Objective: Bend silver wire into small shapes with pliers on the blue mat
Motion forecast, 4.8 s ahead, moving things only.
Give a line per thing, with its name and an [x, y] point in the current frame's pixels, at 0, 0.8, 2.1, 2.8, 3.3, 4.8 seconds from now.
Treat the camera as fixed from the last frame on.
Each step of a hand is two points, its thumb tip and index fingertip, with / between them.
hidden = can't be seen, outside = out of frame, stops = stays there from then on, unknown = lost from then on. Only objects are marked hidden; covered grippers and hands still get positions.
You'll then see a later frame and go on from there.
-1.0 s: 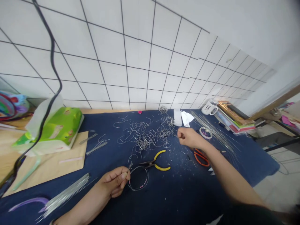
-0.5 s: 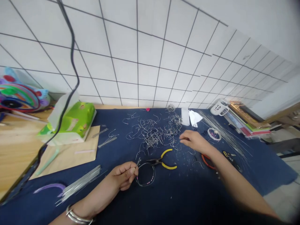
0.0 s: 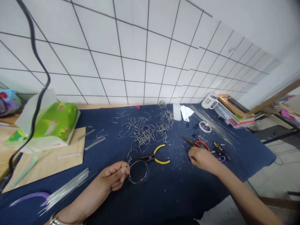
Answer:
orange-handled scissors: [197, 144] [197, 144] [197, 147] [220, 148] [209, 158] [271, 199]
small bundle of short silver wires: [128, 164] [128, 163] [129, 165] [130, 164] [141, 161] [200, 162]
left hand: [127, 167]/[130, 173] [128, 166]/[130, 173] [128, 167]/[132, 172] [128, 169]/[131, 172] [139, 165]/[142, 169] [201, 164]/[199, 169]
right hand: [193, 158]/[193, 160] [181, 142]/[178, 142] [205, 152]/[202, 147] [214, 144]/[210, 139] [202, 150]/[197, 146] [203, 178]/[201, 173]

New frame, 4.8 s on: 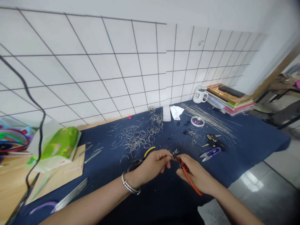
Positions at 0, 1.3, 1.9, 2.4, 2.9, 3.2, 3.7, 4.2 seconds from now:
orange-handled scissors: [186, 173] [208, 153] [204, 151] [205, 152] [204, 152] [214, 151] [192, 156] [189, 153]
small bundle of short silver wires: [172, 155] [197, 141] [193, 140] [193, 140] [192, 142] [180, 140] [141, 156] [115, 164]
left hand: [172, 157]/[173, 163] [197, 143]/[198, 146] [191, 143]/[195, 144] [191, 144]/[194, 145] [194, 144]/[195, 145] [181, 141]/[182, 144] [144, 154]/[147, 155] [117, 170]/[121, 164]
right hand: [179, 171]/[179, 166] [201, 155]/[199, 153] [197, 151]/[202, 153] [197, 148]/[199, 153] [196, 150]/[199, 153] [206, 147]/[204, 151] [186, 158]/[190, 155] [186, 156]/[187, 149]

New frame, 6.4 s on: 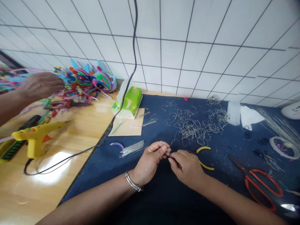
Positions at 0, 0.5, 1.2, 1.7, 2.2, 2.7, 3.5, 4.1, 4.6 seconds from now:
orange-handled scissors: [254, 179] [254, 179] [254, 179] [254, 179] [254, 181] [259, 183] outside outside outside
small bundle of short silver wires: [169, 154] [172, 151] [180, 157] [203, 161] [204, 159] [223, 164] outside outside outside
left hand: [166, 147]/[169, 147] [166, 147]/[170, 147] [177, 161]/[179, 163] [200, 162]/[201, 166] [205, 163]/[205, 165] [226, 169]/[222, 169] outside outside outside
right hand: [172, 159]/[172, 161] [179, 155]/[178, 161] [188, 164]/[188, 167] [224, 163]/[221, 162] [263, 198]/[256, 180] [275, 201]/[261, 174] outside outside outside

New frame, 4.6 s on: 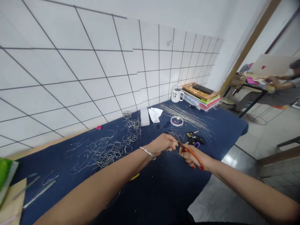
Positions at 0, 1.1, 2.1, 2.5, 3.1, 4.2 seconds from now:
orange-handled scissors: [190, 154] [185, 151] [157, 169] [153, 157] [148, 153] [148, 153]
small bundle of short silver wires: [176, 143] [174, 144] [94, 195] outside [20, 211] [52, 186]
small bundle of short silver wires: [40, 194] [40, 194] [40, 194] [40, 194] [40, 194] [44, 183]
left hand: [177, 144]/[178, 146] [176, 145]/[176, 146] [91, 194]/[98, 191] outside [5, 215]/[18, 212] [34, 190]/[29, 191]
right hand: [184, 158]/[181, 155] [178, 155]/[181, 152] [157, 165]/[152, 154] [157, 156]/[151, 147] [31, 220]/[48, 214] [56, 188]/[62, 191]

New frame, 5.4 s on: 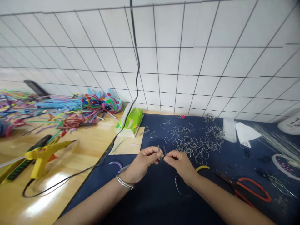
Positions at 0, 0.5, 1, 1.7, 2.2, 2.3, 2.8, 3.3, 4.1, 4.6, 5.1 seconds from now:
small bundle of short silver wires: [165, 152] [163, 152] [161, 153] [151, 153] [151, 153] [152, 153] [154, 153] [154, 154] [151, 152] [143, 147] [142, 147]
small bundle of short silver wires: [159, 152] [158, 151] [157, 152] [151, 150] [153, 151] [153, 151] [154, 152] [155, 153] [152, 150] [145, 146] [144, 146]
left hand: [161, 154]/[162, 155] [158, 155]/[159, 155] [154, 155]/[156, 158] [145, 153]/[147, 155] [147, 153]/[149, 155] [148, 154]/[151, 155] [152, 155]/[155, 156] [153, 157]/[156, 157] [148, 150]/[148, 155] [145, 145]/[145, 147] [144, 145]/[145, 147]
right hand: [167, 158]/[167, 162] [164, 158]/[164, 162] [161, 158]/[160, 160] [151, 156]/[153, 158] [153, 156]/[156, 159] [153, 157]/[157, 160] [154, 156]/[158, 160] [154, 157]/[158, 161] [154, 159]/[155, 159] [153, 155]/[157, 155] [157, 150]/[157, 153]

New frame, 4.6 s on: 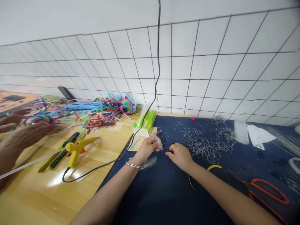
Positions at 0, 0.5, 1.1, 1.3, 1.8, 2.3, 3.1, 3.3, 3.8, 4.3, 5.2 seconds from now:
small bundle of short silver wires: [160, 144] [159, 144] [167, 151] [166, 150] [165, 147] [165, 148] [165, 149] [165, 147] stops
small bundle of short silver wires: [160, 144] [159, 144] [167, 151] [166, 150] [165, 147] [165, 148] [165, 149] [165, 147] stops
pile of bent silver wire pieces: [205, 144] [205, 144] [205, 144] [205, 144] [203, 140] [207, 139] [211, 137] [211, 137] [215, 138] [218, 136] [212, 138]
left hand: [162, 142]/[161, 145] [161, 143]/[161, 145] [167, 150]/[167, 150] [167, 149]/[166, 153] [164, 148]/[166, 151] stops
right hand: [168, 153]/[171, 153] [172, 148]/[172, 151] [170, 153]/[171, 155] [169, 153]/[170, 155] [191, 149]/[192, 152] [193, 155]/[190, 151] [178, 139]/[175, 135] [162, 141]/[160, 136] [197, 137]/[196, 138] [174, 128]/[175, 126] [188, 120]/[188, 116]

